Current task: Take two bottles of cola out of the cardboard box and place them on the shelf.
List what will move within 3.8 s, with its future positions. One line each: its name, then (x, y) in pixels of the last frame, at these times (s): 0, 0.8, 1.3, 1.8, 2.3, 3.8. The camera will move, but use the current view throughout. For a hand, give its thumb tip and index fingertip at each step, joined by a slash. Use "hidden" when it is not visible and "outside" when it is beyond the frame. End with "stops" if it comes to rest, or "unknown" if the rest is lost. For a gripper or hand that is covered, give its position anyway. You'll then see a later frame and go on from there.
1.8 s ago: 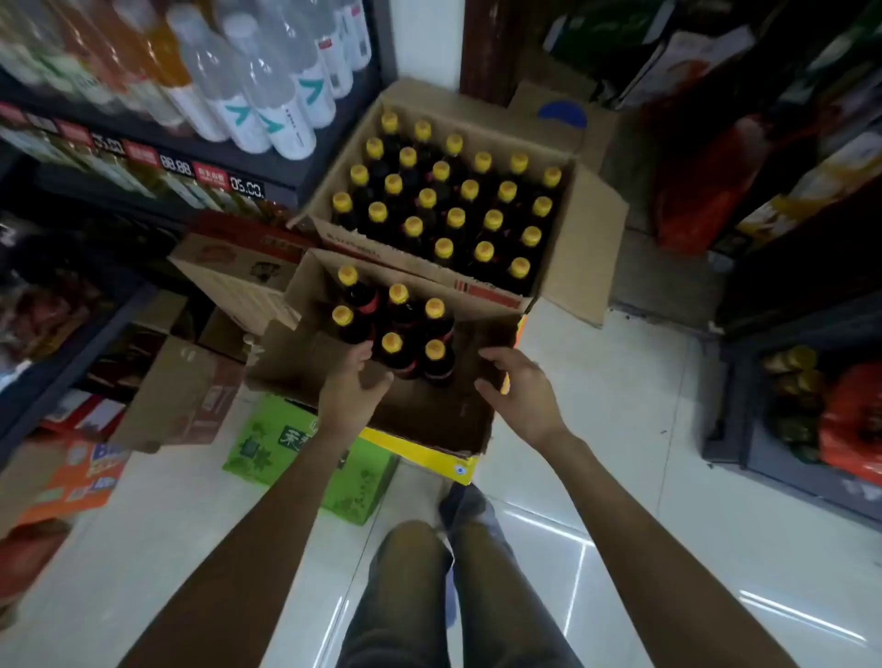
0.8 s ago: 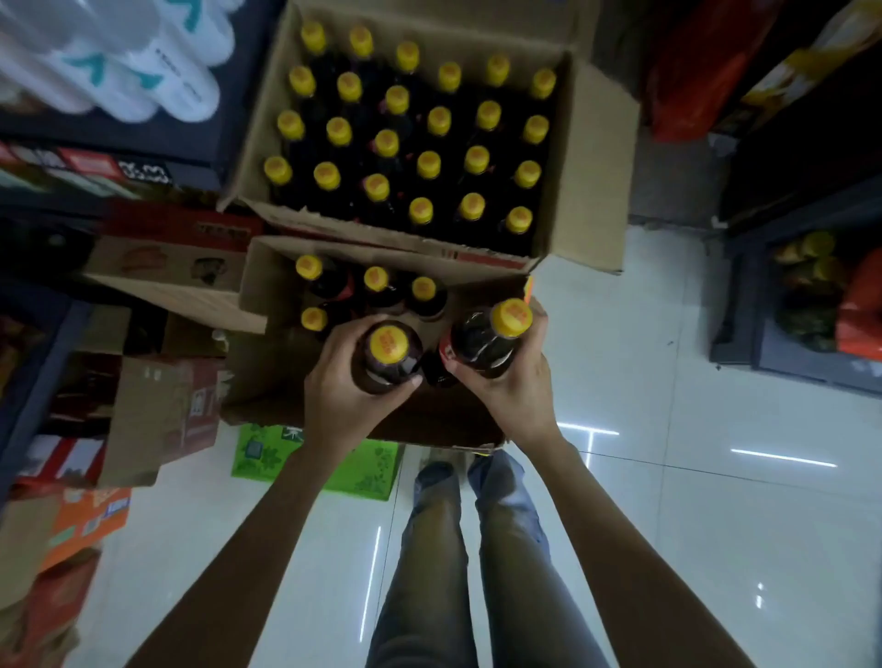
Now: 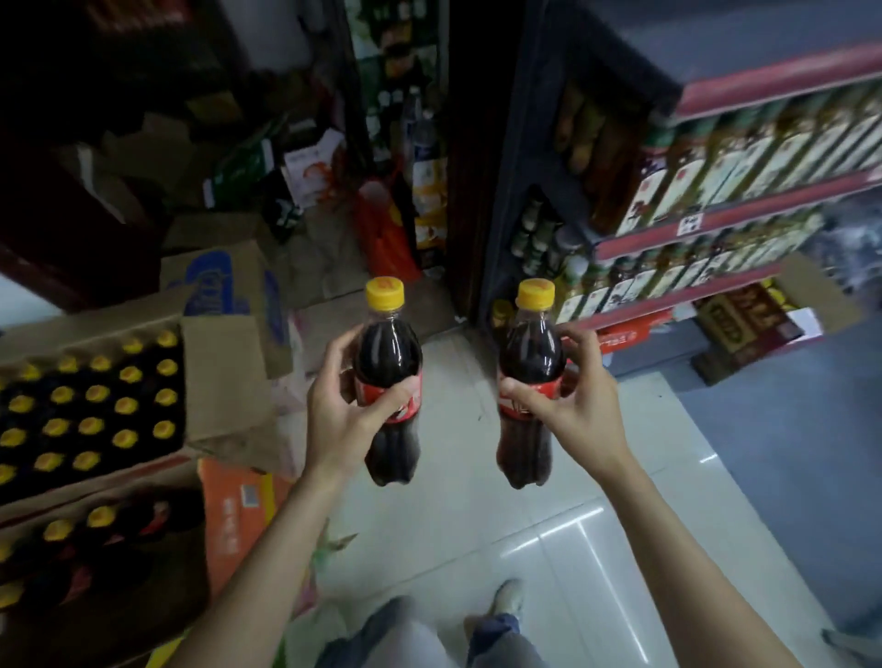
cola bottle with yellow cap: (390, 388) outside outside outside outside hidden
cola bottle with yellow cap: (529, 388) outside outside outside outside hidden
left hand: (414, 384)/(380, 327) outside outside outside outside (139, 620)/(110, 619)
right hand: (503, 387)/(543, 330) outside outside outside outside (198, 502)/(179, 486)

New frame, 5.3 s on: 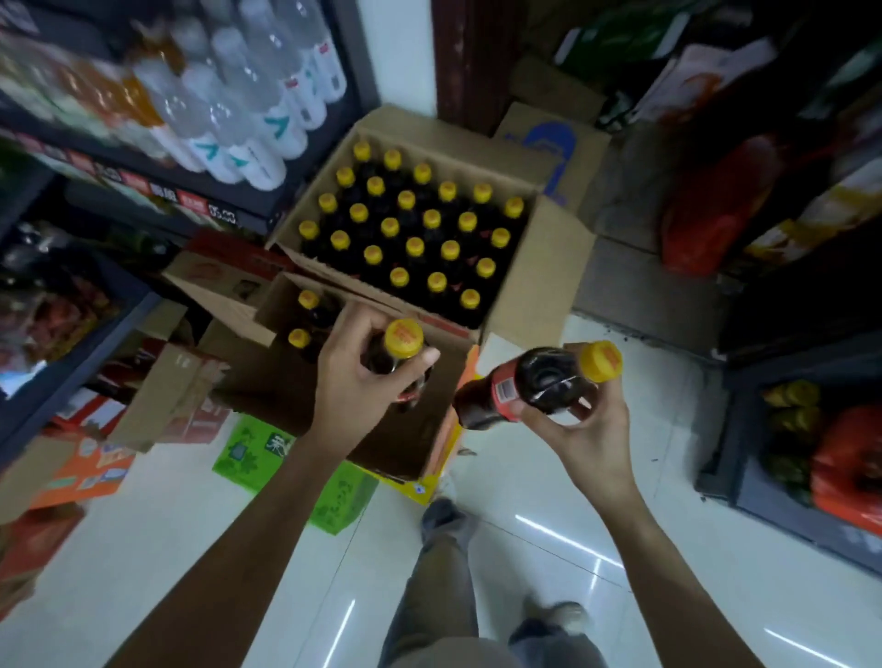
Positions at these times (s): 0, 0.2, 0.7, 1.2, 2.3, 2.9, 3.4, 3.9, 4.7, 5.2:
cola bottle with yellow cap: (397, 361) (591, 474) outside hidden hidden hidden hidden hidden hidden hidden
cola bottle with yellow cap: (531, 387) (800, 548) hidden hidden hidden hidden hidden hidden hidden hidden
left hand: (430, 348)/(397, 341) (647, 449)/(589, 429) outside unknown
right hand: (506, 408)/(555, 359) (731, 548)/(807, 494) unknown

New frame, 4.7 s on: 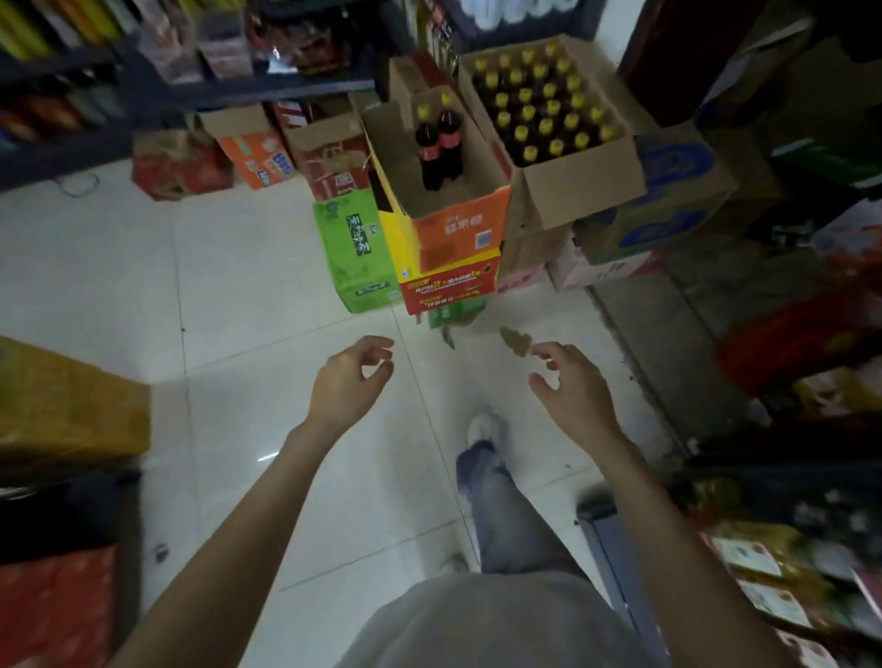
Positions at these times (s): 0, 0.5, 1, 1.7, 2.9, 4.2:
cola bottle with yellow cap: (429, 149) (429, 149) (427, 138) (410, 111) (763, 378) hidden
cola bottle with yellow cap: (449, 139) (449, 139) (448, 122) (442, 111) (807, 522) hidden
left hand: (387, 365)/(392, 348) (406, 129)/(401, 121) (426, 140)/(409, 117) (419, 113)/(409, 89) (775, 410)/(838, 337) unknown
right hand: (533, 376)/(530, 351) (458, 125)/(464, 109) (447, 130)/(460, 103) (431, 117)/(449, 89) (775, 484)/outside unknown

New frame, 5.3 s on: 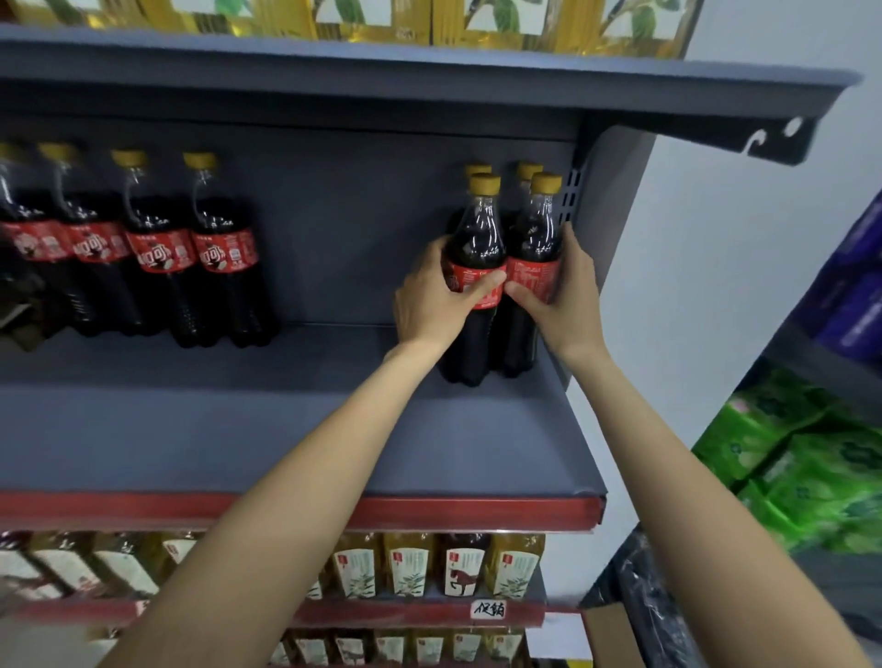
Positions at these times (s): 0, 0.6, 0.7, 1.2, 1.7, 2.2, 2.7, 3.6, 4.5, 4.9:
cola bottle with yellow cap: (531, 277) (541, 189) stops
left hand: (503, 269)/(455, 237) (151, 396)/(164, 381) outside outside outside outside outside outside outside outside
right hand: (498, 279)/(550, 232) (246, 375)/(244, 347) (80, 466)/(73, 432) outside outside outside outside outside outside outside

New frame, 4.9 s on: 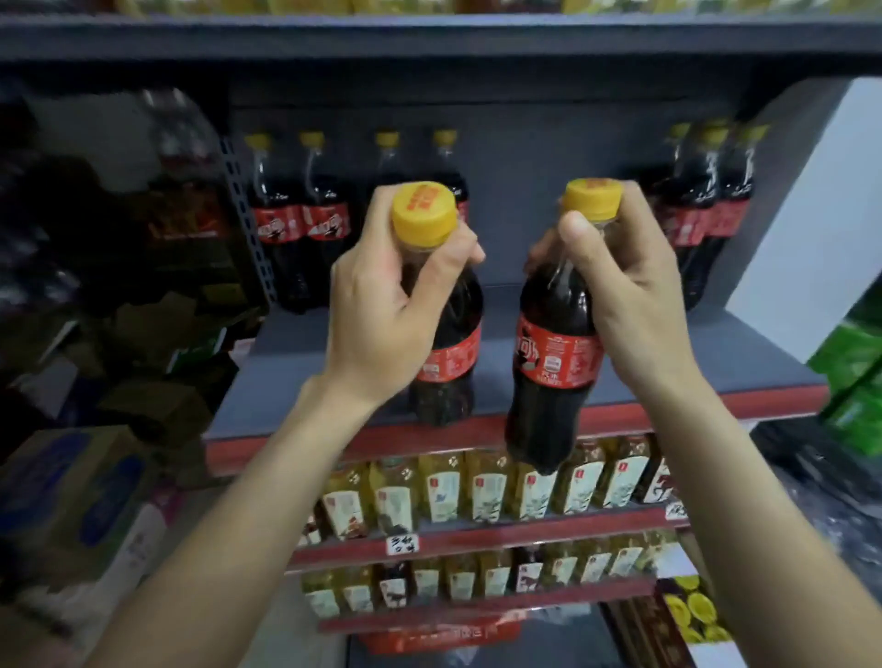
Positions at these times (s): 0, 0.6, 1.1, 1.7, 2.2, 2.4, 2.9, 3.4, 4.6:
cola bottle with yellow cap: (441, 317) (694, 242) (644, 233) (629, 218) (662, 173) stops
cola bottle with yellow cap: (561, 337) (777, 254) (757, 250) (732, 237) stops
left hand: (463, 215)/(450, 218) (746, 146)/(662, 167) (662, 227)/(624, 159) (652, 216)/(604, 159) (616, 327)/(629, 323) (434, 528)/(438, 508) outside outside outside
right hand: (559, 213)/(559, 220) (803, 157)/(804, 156) (751, 251)/(789, 176) (728, 251)/(796, 187) (677, 302)/(681, 275) (491, 482)/(473, 452) outside outside outside

